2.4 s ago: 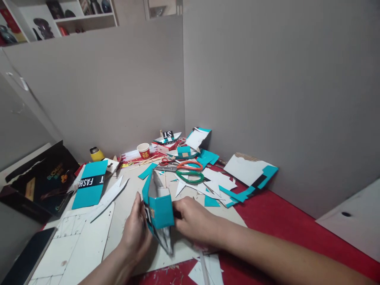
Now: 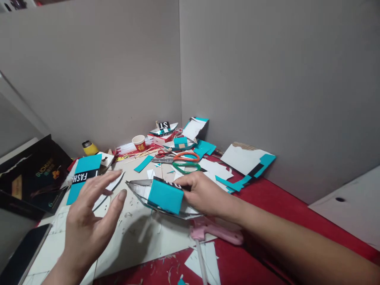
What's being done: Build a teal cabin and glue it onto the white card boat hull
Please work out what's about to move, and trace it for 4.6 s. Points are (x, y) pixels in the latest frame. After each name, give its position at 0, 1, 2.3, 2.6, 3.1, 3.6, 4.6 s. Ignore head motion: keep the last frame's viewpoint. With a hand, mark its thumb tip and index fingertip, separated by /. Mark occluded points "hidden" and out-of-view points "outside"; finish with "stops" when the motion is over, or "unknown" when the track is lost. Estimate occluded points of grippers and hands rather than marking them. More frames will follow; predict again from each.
white card boat with teal cabin: (164, 199) (160, 202) (162, 207) (167, 205) (174, 203) (163, 217) (155, 237)
left hand: (125, 196)/(123, 176) (145, 210)/(147, 208) (147, 211)/(144, 203) (146, 216)/(148, 208) (120, 208)/(116, 186) (148, 193)/(153, 190) (156, 204)/(156, 208)
right hand: (172, 193)/(182, 204) (175, 197)/(157, 175) (170, 209)/(151, 196) (173, 204)/(153, 181) (173, 200)/(156, 174) (169, 218)/(149, 188) (159, 218)/(152, 217)

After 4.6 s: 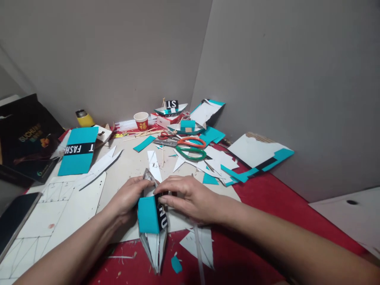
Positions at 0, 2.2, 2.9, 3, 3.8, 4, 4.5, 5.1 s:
white card boat with teal cabin: (153, 218) (143, 198) (152, 170) (159, 161) (166, 154) stops
teal card with black FASH band: (79, 150) (79, 150) (79, 150) (79, 150) (78, 148) (77, 149) (62, 147) (66, 156)
left hand: (157, 185)/(156, 189) (117, 167)/(134, 169) (113, 159)/(123, 157) (115, 159)/(120, 157) (96, 139)/(88, 129) (97, 142)/(89, 129) (74, 140)/(71, 124) (103, 136)/(103, 132)
right hand: (160, 200)/(151, 198) (129, 228)/(138, 225) (169, 190)/(166, 185) (178, 176)/(174, 174) (188, 147)/(181, 143) (190, 150)/(183, 147) (198, 157)/(191, 156) (198, 159)/(191, 157)

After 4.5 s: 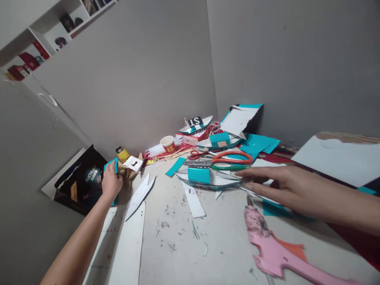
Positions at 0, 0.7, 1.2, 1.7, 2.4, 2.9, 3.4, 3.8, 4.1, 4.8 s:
teal card with black FASH band: (112, 179) (115, 186) (115, 186) (115, 186) (115, 186) (115, 186) (115, 186) (112, 187) (110, 180) (116, 193)
small white printed card package: (134, 164) (140, 161) (123, 152) (106, 156) (117, 166) stops
left hand: (119, 174)/(115, 161) (139, 165)/(139, 161) (123, 151)/(121, 149) (106, 154)/(102, 153) (189, 172)/(186, 157) (240, 202)/(232, 182) (189, 193)/(188, 178) (134, 183)/(130, 178) (124, 179)/(120, 178) unknown
right hand: (244, 182)/(235, 179) (245, 184)/(236, 180) (248, 184)/(239, 177) (250, 182)/(242, 177) (254, 200)/(242, 190) (256, 218)/(250, 221) (253, 195)/(260, 203) (246, 202)/(254, 213) (247, 200)/(251, 209) (245, 195)/(235, 198)

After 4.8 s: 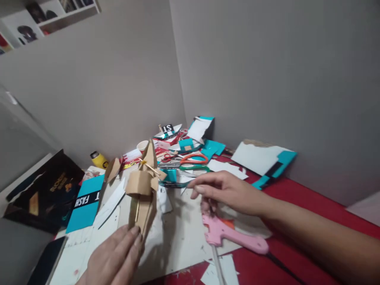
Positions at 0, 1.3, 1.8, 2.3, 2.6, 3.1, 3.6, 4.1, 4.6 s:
brown cardboard boat with stick oars: hidden (183, 185) (180, 200) (179, 200) (182, 205) (184, 207) (175, 199) (175, 200) (189, 210)
right hand: (193, 186)/(190, 191) (204, 167)/(193, 166) (196, 178)/(188, 178) (198, 181)/(194, 167) (194, 187)/(195, 186) (196, 190)/(200, 199) (205, 179)/(199, 179) (199, 168)/(197, 166) (199, 176)/(197, 173)

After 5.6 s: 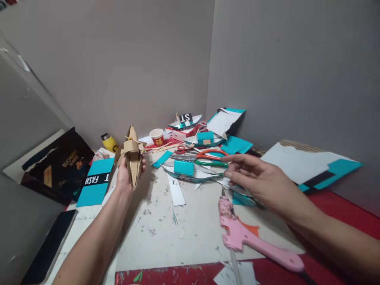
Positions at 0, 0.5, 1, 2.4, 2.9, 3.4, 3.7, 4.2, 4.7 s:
white card boat with teal cabin: (188, 171) (188, 171) (188, 171) (188, 171) (188, 171) (191, 170) (186, 169) (184, 170) (169, 190)
brown cardboard boat with stick oars: (132, 154) (91, 168) (88, 176) (91, 177) stops
narrow teal card strip: (162, 159) (162, 159) (162, 159) (147, 149) (137, 176) stops
pink hot glue gun: (246, 236) (246, 236) (246, 236) (246, 236) (246, 236) (246, 236) (247, 235) (253, 236) (312, 220)
left hand: (130, 155)/(141, 152) (89, 167)/(99, 164) (80, 172)/(84, 172) (150, 155)/(148, 156) (133, 176)/(129, 169) (171, 177)/(171, 167) (164, 173)/(166, 171) (161, 174)/(163, 174) (156, 209)/(156, 210)
right hand: (221, 172)/(222, 163) (222, 178)/(217, 169) (227, 170)/(221, 165) (232, 161)/(235, 168) (233, 167)/(246, 169) (316, 177)/(318, 197) (271, 258)/(261, 235) (273, 251)/(265, 238) (289, 226)/(267, 222)

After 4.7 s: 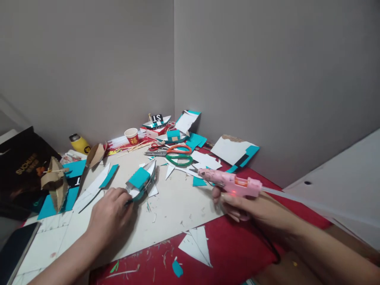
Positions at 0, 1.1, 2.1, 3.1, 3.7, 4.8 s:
white card boat with teal cabin: (141, 181) (144, 186) (131, 174) stops
pink hot glue gun: (233, 185) (193, 164) (193, 173) (198, 202) (194, 210) (205, 160)
small teal card scrap: (199, 182) (199, 182) (199, 182) (199, 182) (199, 182) (183, 177)
left hand: (131, 202)/(131, 203) (140, 198)/(138, 181) (122, 178)/(120, 178) (157, 196)/(156, 198) (166, 183)/(163, 186) (183, 180)/(177, 185)
right hand: (220, 191)/(211, 193) (182, 167)/(183, 179) (179, 180)/(184, 194) (184, 205)/(190, 206) (195, 221)/(205, 208) (186, 166)/(190, 169)

